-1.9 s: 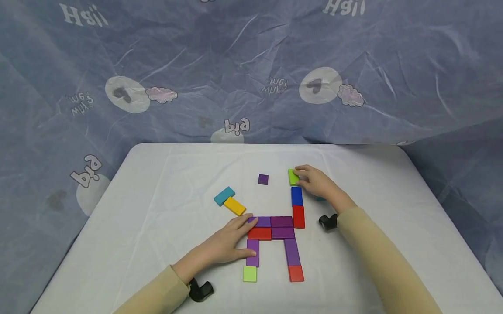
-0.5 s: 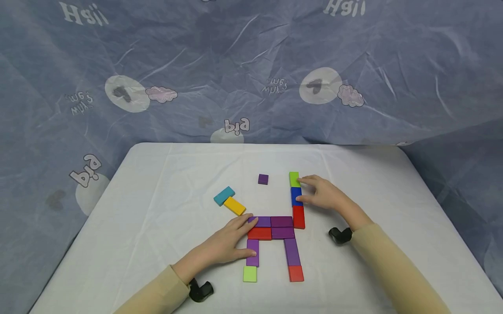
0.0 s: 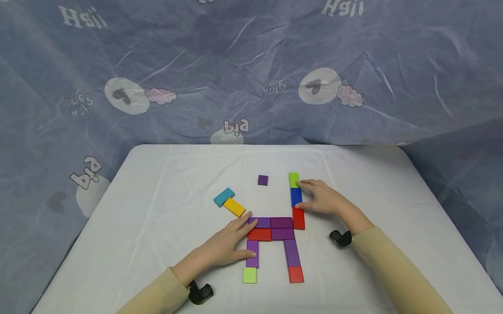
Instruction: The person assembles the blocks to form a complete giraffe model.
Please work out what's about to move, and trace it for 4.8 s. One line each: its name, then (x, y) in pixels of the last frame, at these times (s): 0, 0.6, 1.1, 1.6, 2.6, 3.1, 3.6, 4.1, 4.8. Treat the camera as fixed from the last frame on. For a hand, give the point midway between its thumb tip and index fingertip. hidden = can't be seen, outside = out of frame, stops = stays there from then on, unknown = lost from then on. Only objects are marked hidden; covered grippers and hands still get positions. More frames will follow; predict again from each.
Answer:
yellow rectangular block: (234, 208) (234, 208) (238, 208) (241, 205) (284, 166) (287, 165) (293, 165) stops
left hand: (262, 238) (253, 219) (245, 208) (247, 202) (289, 167) (291, 170) (298, 173) (298, 174) (284, 188)

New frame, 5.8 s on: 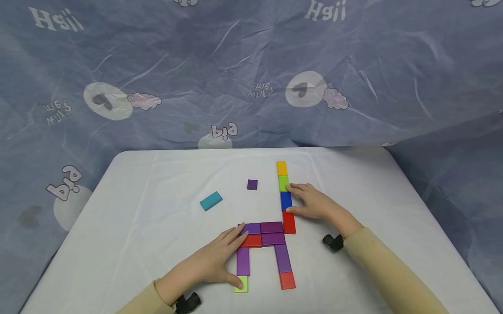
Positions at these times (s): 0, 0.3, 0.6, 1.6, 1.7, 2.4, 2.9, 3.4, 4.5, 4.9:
small purple square block: (252, 185) (252, 185) (252, 185) (262, 165) (272, 159) (287, 160) (280, 159) stops
right hand: (292, 199) (292, 198) (282, 186) (270, 165) (279, 160) (295, 160) (288, 160) (287, 161) (299, 161) (315, 192)

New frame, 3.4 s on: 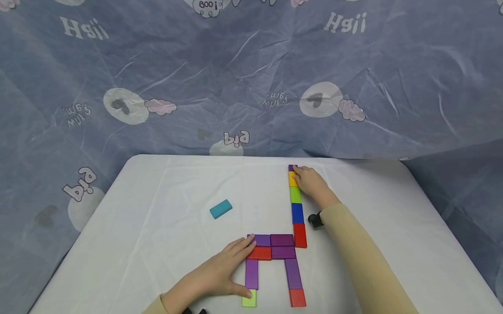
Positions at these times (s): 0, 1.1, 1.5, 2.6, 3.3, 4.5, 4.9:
teal triangular block: (334, 214) (334, 214) (334, 214) (319, 187) (307, 170) stops
right hand: (300, 171) (312, 171) (328, 204) (322, 185) (317, 170) (311, 167) (311, 167)

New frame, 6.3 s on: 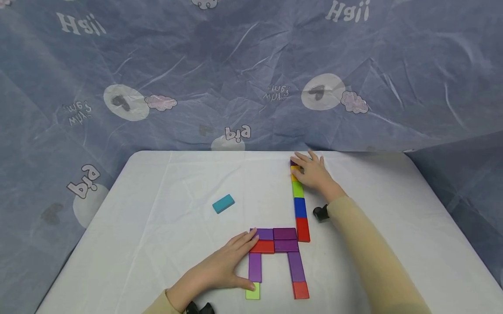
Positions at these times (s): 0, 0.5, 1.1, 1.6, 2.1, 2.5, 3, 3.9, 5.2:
right hand: (297, 164) (301, 193) (297, 259) (295, 263) (296, 264) (296, 263) (296, 264) (313, 231) (310, 233)

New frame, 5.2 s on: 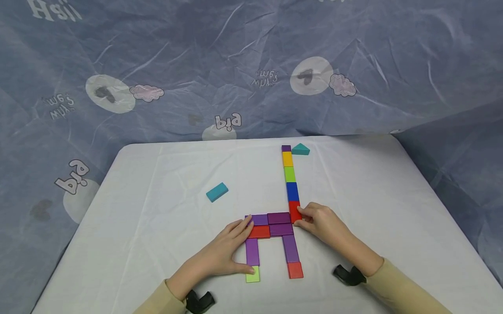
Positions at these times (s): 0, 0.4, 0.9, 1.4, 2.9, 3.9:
teal rectangular block: (217, 192) (217, 192) (217, 192) (217, 192) (216, 191) (228, 224)
right hand: (302, 217) (301, 219) (289, 253) (295, 231) (301, 217) unknown

